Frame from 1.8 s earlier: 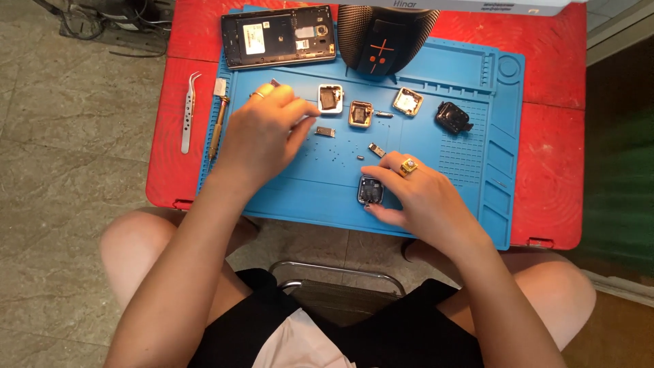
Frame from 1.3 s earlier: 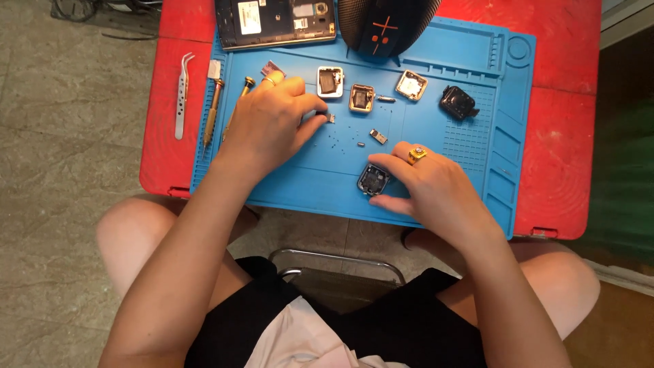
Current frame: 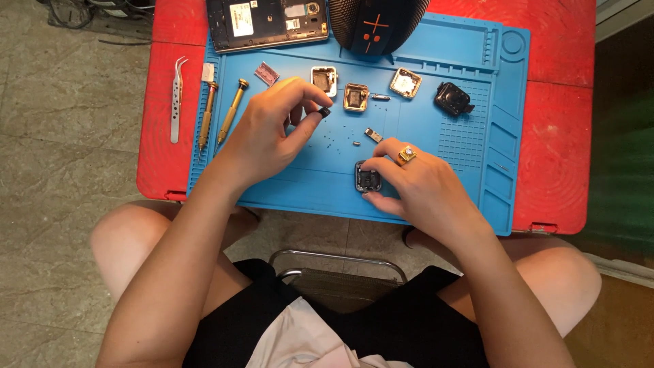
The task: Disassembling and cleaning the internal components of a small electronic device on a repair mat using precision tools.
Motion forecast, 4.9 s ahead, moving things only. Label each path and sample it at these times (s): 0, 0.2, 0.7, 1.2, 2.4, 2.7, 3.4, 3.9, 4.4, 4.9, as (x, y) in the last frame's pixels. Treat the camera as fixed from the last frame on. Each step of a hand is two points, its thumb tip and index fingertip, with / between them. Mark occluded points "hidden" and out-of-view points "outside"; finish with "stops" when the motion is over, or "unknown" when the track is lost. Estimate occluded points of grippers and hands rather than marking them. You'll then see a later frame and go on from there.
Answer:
curved silver tweezers: (176, 101) (176, 101) (176, 101) (176, 101) (176, 101) (176, 101) (176, 101) (176, 101) (176, 101) (179, 88)
slim black and silver watch component: (380, 97) (380, 97) (380, 97) (385, 98) (350, 160) (355, 163) (363, 165) (361, 166) (355, 172) (366, 168)
left hand: (316, 116)/(330, 105) (322, 119)/(338, 110) (323, 102)/(318, 107) (373, 93)/(364, 98) (342, 161)/(350, 147) (351, 163)/(356, 146) (357, 161)/(351, 164) (353, 162)/(347, 166) (321, 148)/(317, 146) (187, 92)/(171, 94)
right hand: (373, 190)/(371, 172) (372, 193)/(370, 173) (369, 192)/(370, 175) (367, 196)/(375, 169) (383, 154)/(371, 138) (366, 157)/(361, 161) (372, 161)/(370, 165) (373, 160)/(373, 168) (366, 171)/(365, 177) (377, 166)/(375, 170)

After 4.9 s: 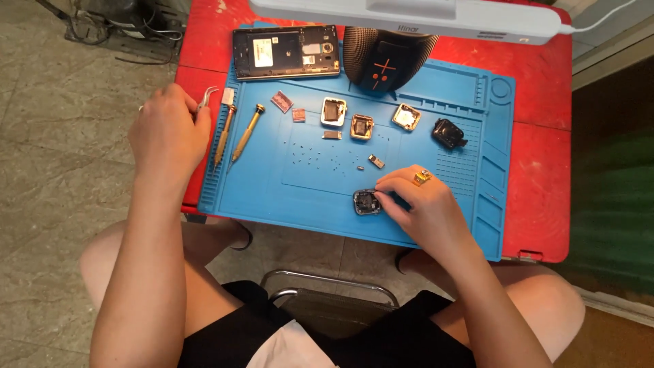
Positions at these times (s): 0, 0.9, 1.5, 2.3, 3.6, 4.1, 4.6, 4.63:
curved silver tweezers: (200, 108) (221, 85) (258, 113) (329, 188) (346, 188) (350, 189) (345, 183) (344, 183)
left hand: (206, 112)/(192, 113) (218, 90)/(207, 97) (262, 112)/(252, 117) (339, 178)/(343, 182) (343, 176)/(327, 193) (334, 174)/(326, 196) (335, 172)/(327, 187) (335, 172)/(328, 187)

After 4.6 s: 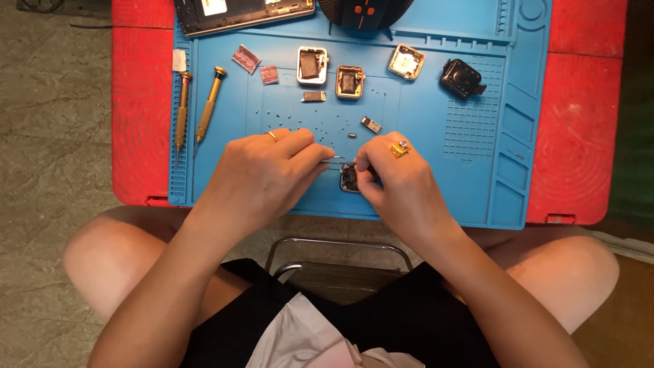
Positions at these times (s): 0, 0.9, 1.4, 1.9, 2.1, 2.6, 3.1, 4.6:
dark open smartwatch housing: (352, 178) (352, 180) (351, 182) (348, 182) (349, 181) (350, 184) (348, 183) (365, 176)
curved silver tweezers: (327, 160) (321, 156) (310, 151) (308, 151) (307, 151) (231, 100) (145, 93) (147, 106)
gold screwdriver with red collar: (181, 114) (181, 114) (181, 114) (181, 114) (181, 114) (181, 114) (181, 114) (246, 62)
left hand: (315, 149)/(307, 167) (315, 155)/(315, 158) (309, 149)/(311, 152) (307, 148)/(311, 152) (307, 148)/(311, 149) (242, 102)/(258, 77) (153, 84)/(144, 90) (257, 64)/(226, 26)
right hand: (368, 162)/(366, 172) (370, 168)/(368, 172) (352, 192)/(358, 179) (351, 190)/(360, 182) (351, 188)/(361, 182) (350, 192)/(355, 177) (348, 194)/(352, 181) (360, 199)/(363, 159)

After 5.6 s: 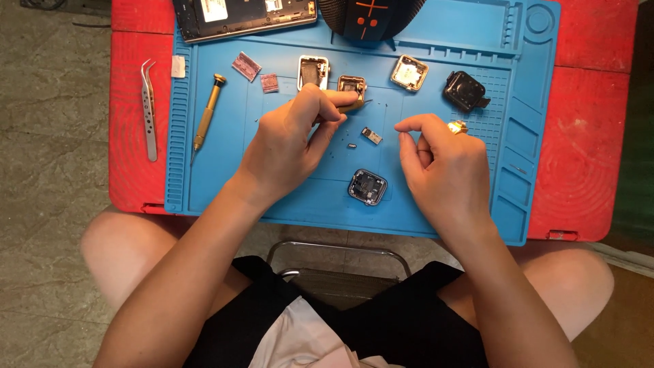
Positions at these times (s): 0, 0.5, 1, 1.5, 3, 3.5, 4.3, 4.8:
dark open smartwatch housing: (367, 187) (367, 187) (367, 187) (367, 187) (363, 191) (379, 172) stops
gold screwdriver with red collar: (345, 106) (334, 123) (339, 130) (340, 132) (297, 125) (273, 135) (343, 182) (348, 183)
left hand: (336, 119)/(329, 119) (339, 124)/(321, 106) (341, 131)/(324, 120) (341, 133)/(324, 122) (299, 120)/(276, 109) (275, 130)/(239, 123) (340, 195)/(347, 194) (350, 190)/(351, 192)
right hand: (406, 136)/(398, 135) (385, 143)/(391, 126) (382, 144)/(386, 147) (381, 145)/(387, 149) (350, 200)/(352, 177) (381, 167)/(360, 151) (383, 166)/(352, 138) (380, 167)/(350, 136)

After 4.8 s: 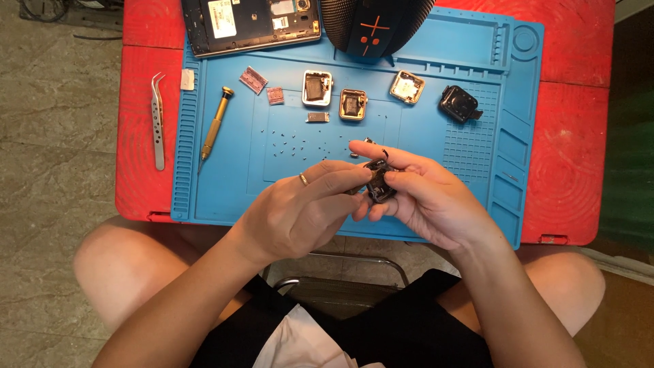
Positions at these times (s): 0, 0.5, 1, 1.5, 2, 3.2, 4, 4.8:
dark open smartwatch housing: (380, 180) (380, 181) (380, 181) (379, 177) (380, 175) (381, 177) (376, 181) (407, 158)
gold screwdriver with red collar: (354, 189) (353, 189) (354, 188) (359, 179) (364, 173) (361, 176) (349, 177) (328, 149)
left hand: (355, 196)/(357, 198) (355, 196)/(356, 198) (355, 199)/(357, 197) (365, 198)/(349, 192) (360, 188)/(361, 175) (347, 183)/(361, 163) (348, 180)/(361, 164) (320, 151)/(338, 141)
right hand: (382, 175)/(352, 146) (382, 177)/(352, 146) (382, 176)/(353, 147) (383, 174)/(357, 141) (385, 171)/(360, 137) (386, 175)/(360, 139) (382, 177)/(355, 143) (409, 165)/(386, 133)

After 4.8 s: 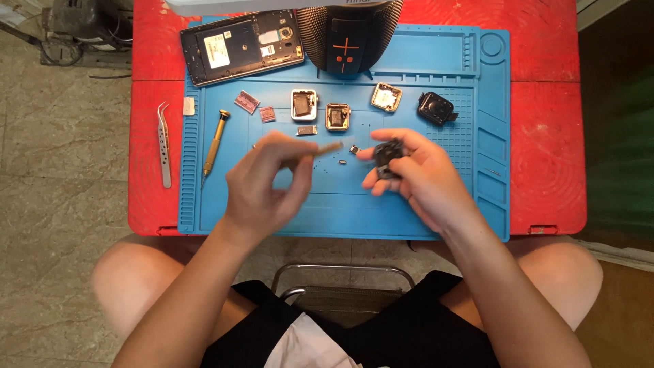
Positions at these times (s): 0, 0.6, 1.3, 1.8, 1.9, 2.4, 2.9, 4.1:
dark open smartwatch housing: (388, 159) (415, 150) (403, 174) (404, 175) (405, 176) (404, 175) (400, 174) (369, 171)
gold screwdriver with red collar: (312, 154) (338, 136) (318, 170) (319, 171) (320, 171) (319, 171) (318, 171) (342, 176)
left hand: (305, 157)/(319, 147) (335, 137)/(349, 131) (313, 169)/(312, 149) (314, 170)/(315, 151) (315, 170)/(316, 149) (314, 169)/(313, 145) (312, 168)/(312, 143) (322, 176)/(340, 187)
right hand: (392, 167)/(370, 139) (402, 153)/(405, 128) (367, 168)/(368, 160) (367, 166)/(368, 166) (368, 167)/(369, 166) (368, 167)/(369, 165) (363, 175)/(367, 156) (378, 174)/(357, 148)

